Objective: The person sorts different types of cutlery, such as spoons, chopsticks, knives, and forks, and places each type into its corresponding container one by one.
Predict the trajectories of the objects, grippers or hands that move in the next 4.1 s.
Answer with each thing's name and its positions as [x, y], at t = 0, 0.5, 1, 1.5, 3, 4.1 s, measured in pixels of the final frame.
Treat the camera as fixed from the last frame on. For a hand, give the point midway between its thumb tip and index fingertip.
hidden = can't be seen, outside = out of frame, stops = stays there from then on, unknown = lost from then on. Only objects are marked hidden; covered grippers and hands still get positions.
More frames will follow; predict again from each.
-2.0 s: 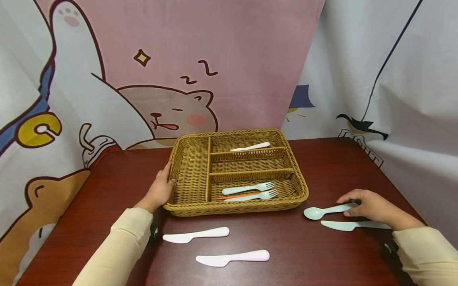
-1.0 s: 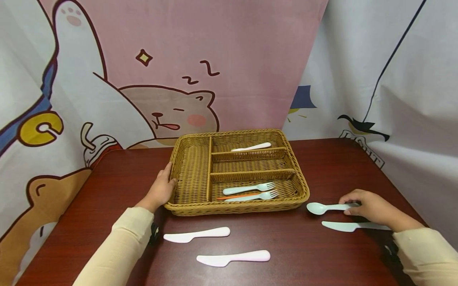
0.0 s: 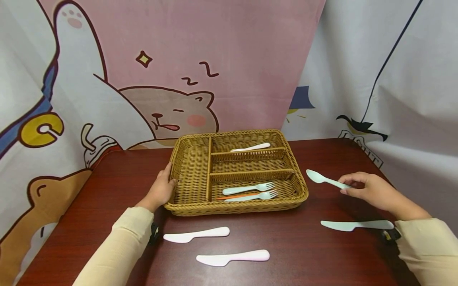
mint green plastic spoon: [329, 181] [319, 167] [307, 157] [292, 150] [254, 142] [248, 147]
right hand: [346, 189] [338, 175] [325, 164] [309, 155] [271, 144] [267, 146]

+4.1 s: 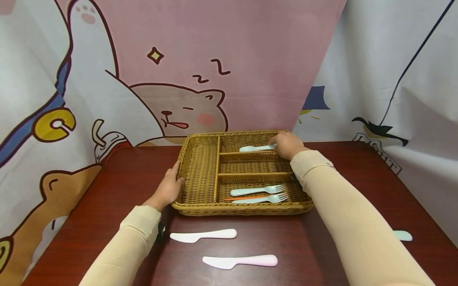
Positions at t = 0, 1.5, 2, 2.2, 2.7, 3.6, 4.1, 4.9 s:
right hand: [277, 148] [279, 139] [276, 146] [274, 151] [269, 174] [257, 227] [255, 248] [255, 261]

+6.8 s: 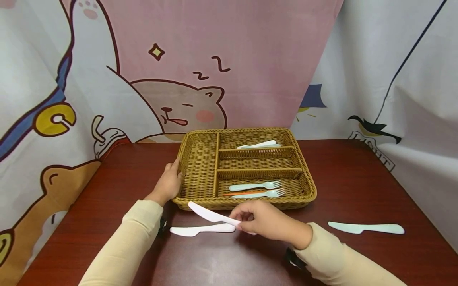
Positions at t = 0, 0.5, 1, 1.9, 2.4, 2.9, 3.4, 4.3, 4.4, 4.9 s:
pale pink plastic knife: [222, 218] [216, 185] [207, 164] [194, 156] [190, 162] [189, 166] [189, 169] [188, 176] stops
right hand: [238, 226] [227, 196] [215, 175] [199, 162] [193, 167] [192, 170] [191, 173] [192, 179] stops

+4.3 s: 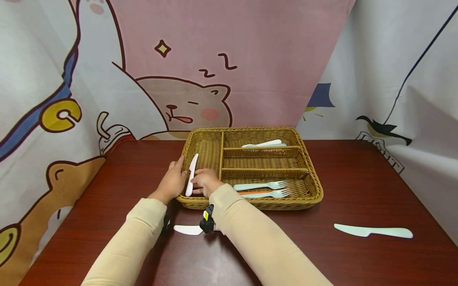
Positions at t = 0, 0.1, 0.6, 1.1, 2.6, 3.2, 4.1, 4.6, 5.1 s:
right hand: [196, 177] [196, 177] [196, 177] [193, 172] [199, 206] [207, 221] [220, 227] [221, 229] [222, 232]

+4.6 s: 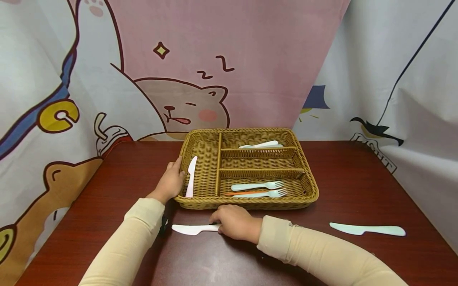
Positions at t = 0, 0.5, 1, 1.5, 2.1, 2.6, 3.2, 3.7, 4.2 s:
white plastic knife: [205, 228] [204, 228] [200, 219] [197, 195] [195, 171] [193, 164] [190, 165] [192, 169] [191, 173]
right hand: [219, 229] [220, 231] [218, 224] [211, 206] [201, 181] [197, 173] [193, 172] [193, 176] [193, 178]

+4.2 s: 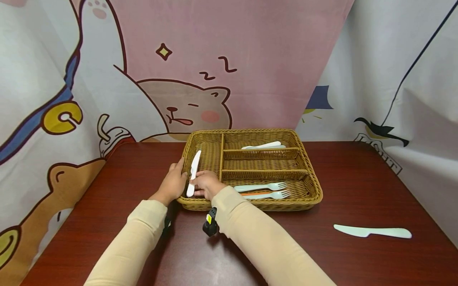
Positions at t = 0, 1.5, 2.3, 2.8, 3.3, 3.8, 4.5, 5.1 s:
right hand: [195, 179] [204, 165] [240, 163] [277, 170] [320, 171] [349, 182] [365, 207] [378, 228]

